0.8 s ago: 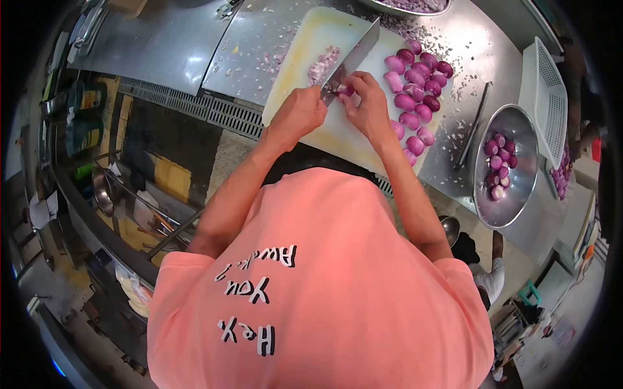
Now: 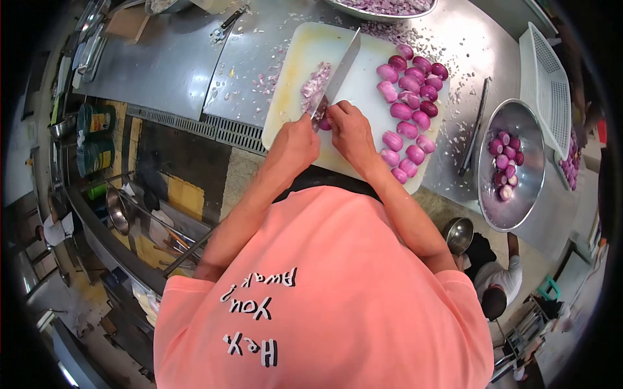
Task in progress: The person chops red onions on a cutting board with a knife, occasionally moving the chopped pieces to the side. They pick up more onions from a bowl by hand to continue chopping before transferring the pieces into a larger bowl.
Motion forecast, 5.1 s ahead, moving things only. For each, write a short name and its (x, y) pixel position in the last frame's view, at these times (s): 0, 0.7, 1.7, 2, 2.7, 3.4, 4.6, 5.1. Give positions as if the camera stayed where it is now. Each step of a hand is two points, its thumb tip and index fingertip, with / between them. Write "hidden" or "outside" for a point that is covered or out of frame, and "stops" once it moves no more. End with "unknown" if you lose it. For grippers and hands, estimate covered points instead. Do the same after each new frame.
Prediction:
cleaver with wooden handle: (338, 74) (347, 73) (362, 73) (303, 66) (286, 80) (340, 82) (349, 81) (290, 83)
peeled red onion piece: (333, 115) (330, 122) (339, 124) (320, 118) (320, 105) (322, 126) (331, 131) (315, 120)
left hand: (314, 124)/(307, 123) (323, 123)/(317, 123) (334, 119)/(329, 115) (289, 119)/(289, 109) (276, 132)/(275, 132) (314, 128)/(308, 127) (322, 126)/(317, 124) (278, 131)/(276, 130)

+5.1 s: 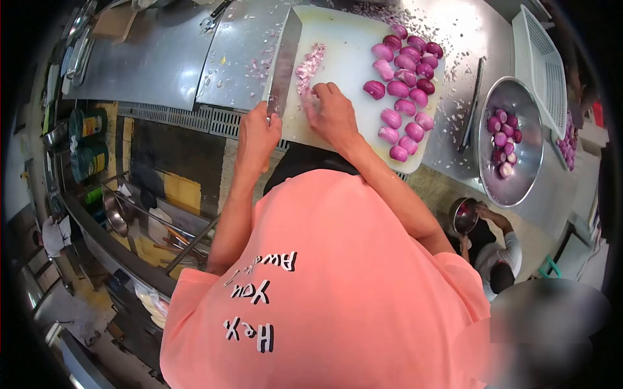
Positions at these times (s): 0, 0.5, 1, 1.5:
cleaver with wooden handle: (284, 64) (277, 66) (310, 74) (315, 81)
peeled red onion piece: (311, 100) (325, 78) (322, 77) (327, 81)
left hand: (275, 112)/(272, 112) (272, 110)/(264, 102) (293, 123)/(287, 117) (286, 138)/(286, 125)
right hand: (305, 99)/(315, 89) (332, 81)/(324, 68) (328, 75)/(323, 71) (332, 80)/(326, 73)

